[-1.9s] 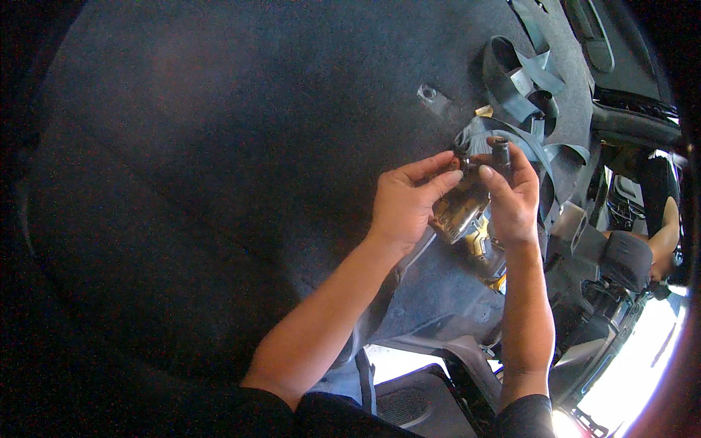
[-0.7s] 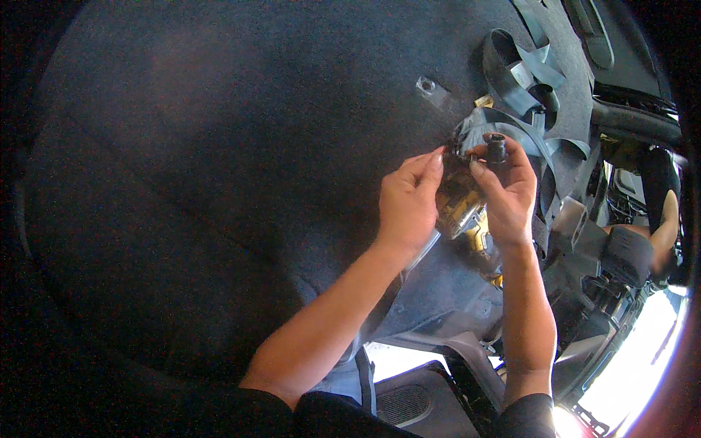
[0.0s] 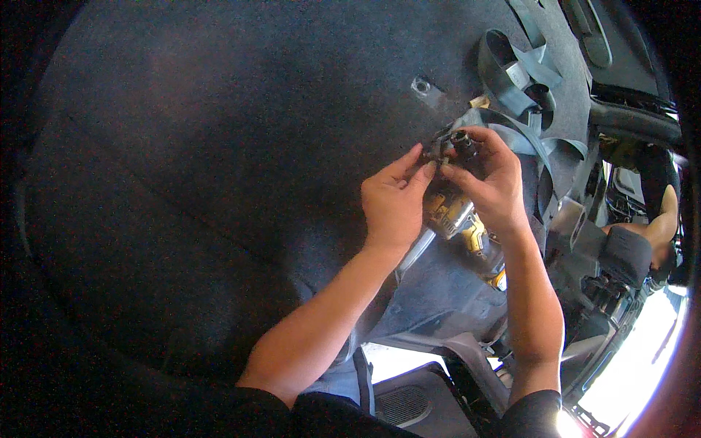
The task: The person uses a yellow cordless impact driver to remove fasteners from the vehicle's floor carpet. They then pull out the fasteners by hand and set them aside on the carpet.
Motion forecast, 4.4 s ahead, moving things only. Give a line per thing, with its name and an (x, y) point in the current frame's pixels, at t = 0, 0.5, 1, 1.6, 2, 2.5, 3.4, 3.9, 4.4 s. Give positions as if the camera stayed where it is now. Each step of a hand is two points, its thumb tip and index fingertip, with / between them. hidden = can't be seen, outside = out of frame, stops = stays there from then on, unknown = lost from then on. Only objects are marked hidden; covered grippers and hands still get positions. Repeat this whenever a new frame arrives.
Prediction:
black impact socket: (464, 146) (448, 145) (457, 149) (492, 158) hidden hidden hidden hidden hidden
gray seat belt straps with anchor plates and yellow tag: (464, 123) (472, 122) (469, 123) (460, 131) (460, 131) (466, 125) (497, 147) (497, 142) (503, 143)
dark anchor bolt: (432, 158) (418, 158) (419, 150) (416, 148) (418, 148) (424, 144) (497, 200) (491, 186) (483, 181)
left hand: (433, 165)/(420, 147) (420, 160)/(413, 145) (419, 159)/(412, 144) (409, 152)/(406, 145) (409, 149)/(406, 143) (419, 154)/(418, 144) (486, 209)/(489, 185) (481, 196)/(482, 170) (472, 183)/(470, 163)
right hand: (447, 170)/(456, 134) (435, 173)/(436, 134) (438, 166)/(450, 135) (476, 164)/(491, 143) (466, 181)/(483, 154) (444, 152)/(446, 146) (505, 211)/(501, 194) (505, 192)/(495, 174) (492, 197)/(495, 179)

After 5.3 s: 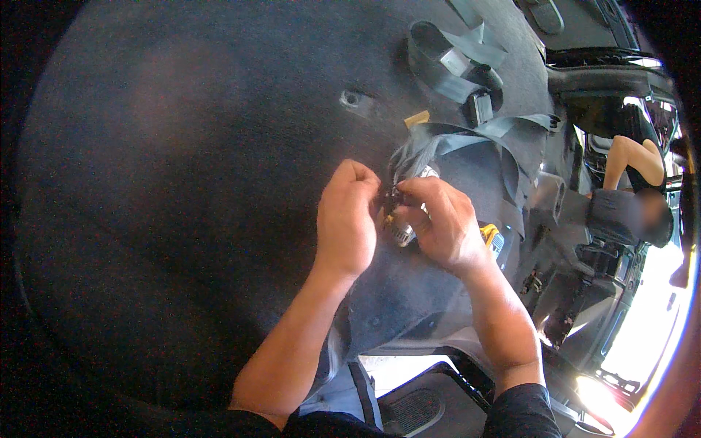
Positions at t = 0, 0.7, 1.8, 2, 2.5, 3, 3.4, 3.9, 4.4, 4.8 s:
left hand: (363, 165)/(376, 192) (362, 172)/(369, 206) (362, 178)/(370, 206) (356, 172)/(365, 204) (344, 162)/(373, 203) (369, 168)/(385, 191) (368, 165)/(382, 169) (327, 165)/(353, 181) outside (289, 276)/(306, 247)
right hand: (397, 213)/(404, 185) (383, 207)/(404, 198) (399, 198)/(396, 218) (390, 212)/(396, 204) (405, 192)/(398, 213) (416, 173)/(404, 205) (411, 185)/(396, 210) (411, 179)/(393, 188) (390, 168)/(378, 180) (387, 171)/(378, 185)

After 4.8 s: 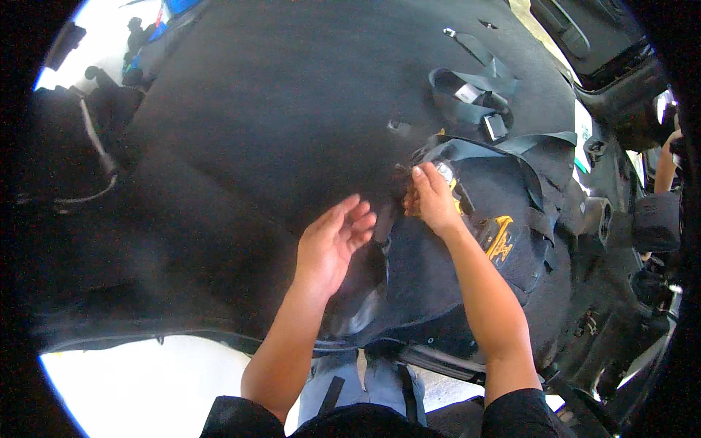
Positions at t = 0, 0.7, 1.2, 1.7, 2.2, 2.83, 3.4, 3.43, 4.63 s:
gray seat belt straps with anchor plates and yellow tag: (436, 148) (431, 149) (428, 151) (408, 140) (417, 138) (414, 134) (424, 149) stops
dark anchor bolt: hidden hidden (396, 178) (367, 150) hidden hidden hidden hidden hidden
left hand: (338, 210)/(354, 202) (370, 152)/(393, 152) (385, 172)/(394, 170) (360, 143)/(366, 145) (374, 144)/(367, 131) (378, 147)/(369, 133) (383, 162)/(376, 144) stops
right hand: (414, 169)/(411, 181) (405, 175)/(404, 180) (399, 188)/(402, 180) (375, 268)/(385, 240) (490, 263)/(510, 254) (483, 259)/(507, 252) (487, 270)/(508, 262) (487, 270)/(508, 262) (482, 267)/(504, 259)

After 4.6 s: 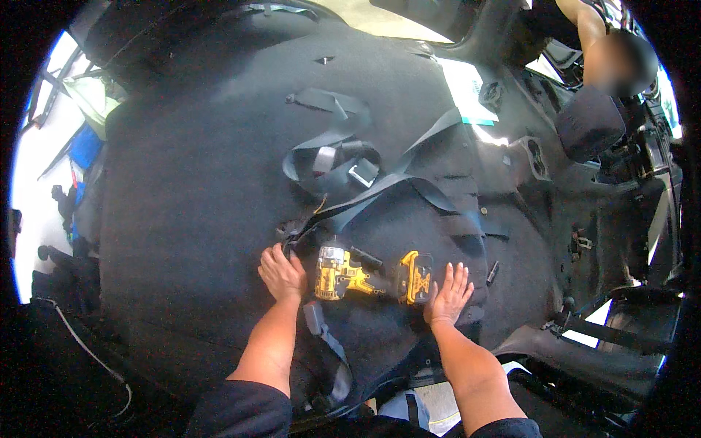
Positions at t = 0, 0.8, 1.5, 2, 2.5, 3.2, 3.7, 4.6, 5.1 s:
short gray seat belt buckle strap: (329, 343) (329, 343) (329, 343) (329, 343) (329, 343) (329, 343) (334, 343) (308, 410) (296, 367)
left hand: (292, 255)/(278, 244) (287, 249)/(275, 240) (291, 246)/(277, 237) (292, 246)/(278, 237) (292, 245)/(279, 237) (294, 246)/(280, 237) (294, 246)/(280, 238) (296, 244)/(282, 236) (303, 238)/(291, 234)
right hand: (434, 284)/(451, 265) (461, 272)/(469, 272) (376, 392)/(389, 375) unknown

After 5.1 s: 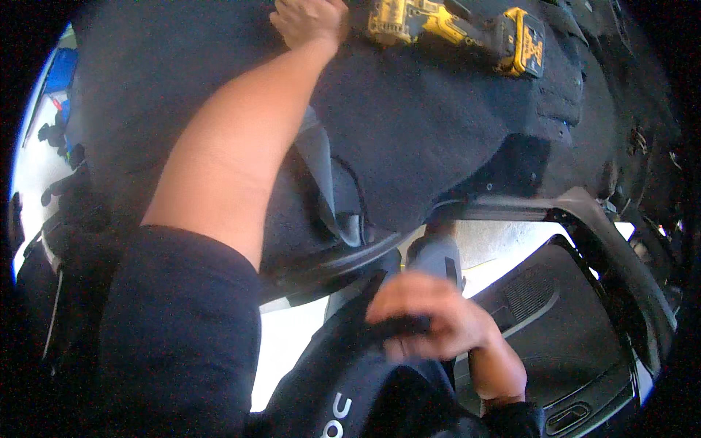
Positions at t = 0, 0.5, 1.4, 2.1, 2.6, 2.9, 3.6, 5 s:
left hand: outside outside outside (314, 3)/outside (311, 4)/(299, 2) (313, 3)/(303, 0) (322, 6)/outside (299, 12)/outside
right hand: (405, 344)/(390, 316) outside/(429, 435) outside outside outside (328, 9)/(336, 0) outside outside

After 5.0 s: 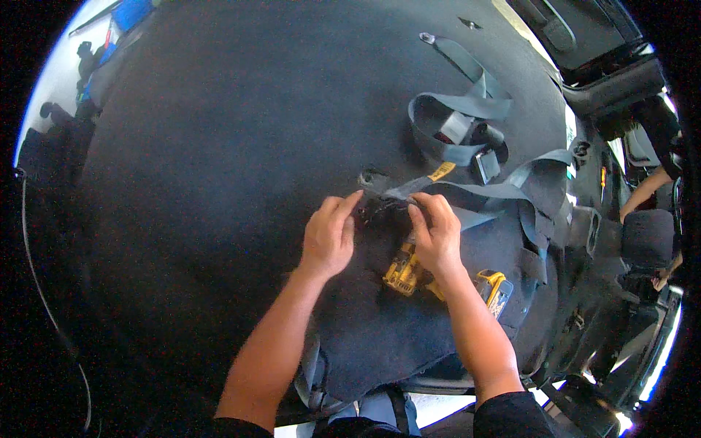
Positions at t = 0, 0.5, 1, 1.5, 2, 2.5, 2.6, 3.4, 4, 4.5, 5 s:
black impact socket: hidden hidden hidden hidden hidden hidden hidden hidden hidden (465, 247) (466, 185)
gray seat belt straps with anchor plates and yellow tag: (416, 192) (409, 181) (407, 181) (409, 197) stops
dark anchor bolt: (363, 208) (351, 196) (365, 204) (390, 216) (376, 172) (369, 179) stops
left hand: (350, 218)/(358, 197) (344, 204)/(344, 194) (357, 206)/(360, 190) (375, 227)/(384, 204) (388, 245)/(388, 225) (363, 214)/(344, 180) (364, 213)/(344, 177) (366, 212)/(340, 172) stops
right hand: (412, 208)/(415, 198) (396, 217)/(397, 201) (372, 222)/(379, 206) (387, 222)/(395, 207) (378, 172)/(379, 160) (381, 184)/(371, 173) (381, 183)/(373, 175) (373, 186)/(378, 168) (430, 297)/(451, 259) (456, 255)/(461, 237) (454, 200)/(458, 178)

